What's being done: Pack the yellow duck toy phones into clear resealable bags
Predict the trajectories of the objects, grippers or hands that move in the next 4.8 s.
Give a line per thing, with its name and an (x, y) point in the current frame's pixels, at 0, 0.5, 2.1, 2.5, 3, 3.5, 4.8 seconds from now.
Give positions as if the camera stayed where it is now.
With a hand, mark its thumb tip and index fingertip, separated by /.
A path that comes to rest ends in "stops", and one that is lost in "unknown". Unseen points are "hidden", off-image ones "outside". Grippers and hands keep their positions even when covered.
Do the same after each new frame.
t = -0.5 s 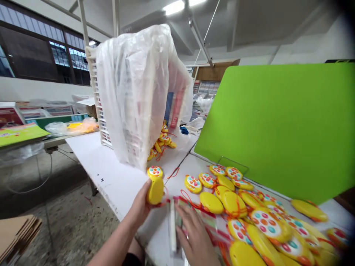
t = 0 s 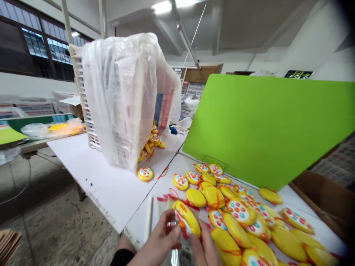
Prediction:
yellow duck toy phone: (187, 219) (191, 230) (200, 210) (205, 213) (254, 196) (263, 214) (263, 214)
yellow duck toy phone: (145, 174) (145, 174) (145, 174) (145, 174) (145, 174) (164, 178) (201, 217)
left hand: (178, 223)/(181, 212) (187, 222)/(186, 212) (201, 224)/(185, 196) (210, 234)/(191, 197) (165, 187)/(162, 170) (159, 169)/(164, 171) (204, 213)/(195, 194)
right hand: (191, 231)/(191, 214) (203, 233)/(196, 220) unknown

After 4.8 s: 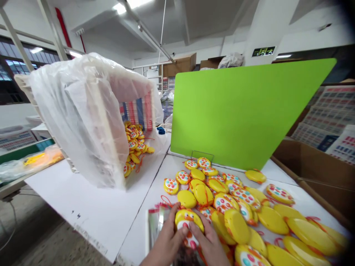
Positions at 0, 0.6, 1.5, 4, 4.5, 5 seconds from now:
white crate with plastic liner: (94, 120) (94, 120) (82, 137) (90, 130) (92, 126) (92, 126)
yellow duck toy phone: (189, 225) (210, 197) hidden hidden hidden hidden
yellow duck toy phone: hidden hidden hidden (159, 173) (159, 173) (167, 174)
left hand: (186, 226)/(180, 204) (185, 230)/(187, 223) (123, 178)/(108, 174) (128, 186)/(113, 178) (124, 205)/(115, 194) (154, 226)/(153, 211)
right hand: (192, 222)/(190, 210) (225, 208)/(214, 193) (123, 94)/(111, 75) (104, 69)/(100, 62) (143, 124)/(136, 118) (167, 173)/(169, 171)

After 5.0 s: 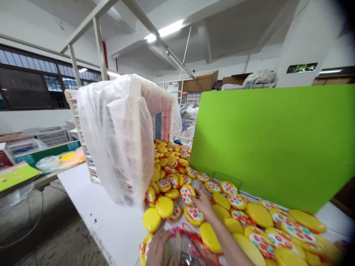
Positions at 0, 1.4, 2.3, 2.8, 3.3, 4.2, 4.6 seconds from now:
yellow duck toy phone: (188, 194) (246, 264) outside stops
yellow duck toy phone: hidden hidden (209, 233) (224, 258) (228, 257) (277, 221) (277, 221)
yellow duck toy phone: hidden (184, 213) (184, 213) (184, 213) (184, 213) (224, 237) (221, 251)
left hand: (173, 253)/(171, 234) (218, 260)/(209, 231) (198, 220)/(194, 212) (214, 243)/(210, 228) outside/(209, 222) (195, 239)/(203, 224) outside/(200, 221)
right hand: (188, 192)/(189, 190) (230, 261)/(220, 240) (224, 248)/(217, 231) (226, 253)/(218, 236) (244, 250)/(232, 236) (226, 246)/(208, 236) (229, 249)/(218, 231)

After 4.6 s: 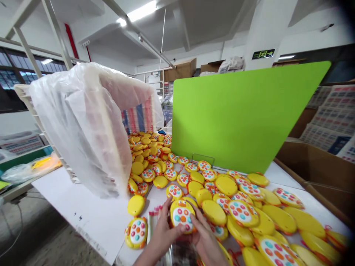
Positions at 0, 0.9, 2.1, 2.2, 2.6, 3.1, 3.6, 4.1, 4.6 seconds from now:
yellow duck toy phone: (183, 216) (210, 204) (234, 201) (234, 201) (234, 201) (234, 201) hidden hidden hidden
yellow duck toy phone: (136, 205) (136, 205) (178, 221) (179, 218) (181, 219) (180, 222) (234, 192) (231, 203) (231, 203)
yellow duck toy phone: (136, 232) (136, 232) (136, 232) (136, 232) (136, 232) (136, 232) (138, 234) (138, 223) (174, 221)
left hand: (186, 228)/(174, 198) (158, 206)/(154, 191) (174, 210)/(174, 203) (173, 209)/(173, 201) (179, 217)/(176, 200) (180, 221)/(177, 204) (137, 242)/(144, 217) (144, 221)/(144, 205) (171, 215)/(170, 203)
right hand: (194, 214)/(189, 202) (216, 211)/(212, 201) (187, 214)/(183, 208) (192, 213)/(185, 208) (187, 216)/(186, 206) (188, 219)/(185, 208) (239, 208)/(238, 199) (179, 221)/(175, 218) (187, 217)/(183, 209)

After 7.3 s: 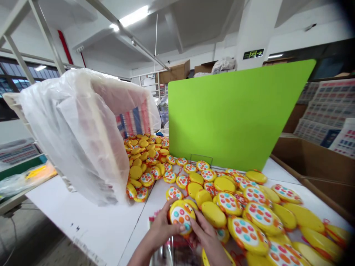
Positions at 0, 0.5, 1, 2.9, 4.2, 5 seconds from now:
yellow duck toy phone: (182, 216) (184, 219) (184, 223) (226, 188) stops
yellow duck toy phone: (170, 177) (170, 177) (170, 177) (173, 183) (188, 221) (189, 224)
left hand: (185, 228)/(178, 200) (192, 242)/(178, 198) (183, 215)/(181, 206) (169, 178)/(171, 178) (195, 240)/(181, 198) (191, 233)/(183, 203)
right hand: (191, 217)/(188, 208) (189, 223)/(190, 205) (192, 224)/(188, 207) (191, 219)/(187, 205) (197, 218)/(193, 205) (197, 221)/(192, 210)

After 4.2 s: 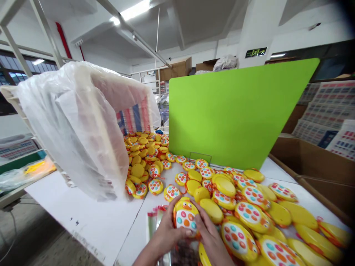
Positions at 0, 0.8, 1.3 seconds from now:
yellow duck toy phone: (186, 216) (187, 219) (211, 205)
left hand: (193, 235)/(180, 195) (189, 228)/(182, 199) (179, 199)/(177, 189)
right hand: (196, 214)/(192, 202) (195, 216)/(191, 206) (213, 202)/(215, 194)

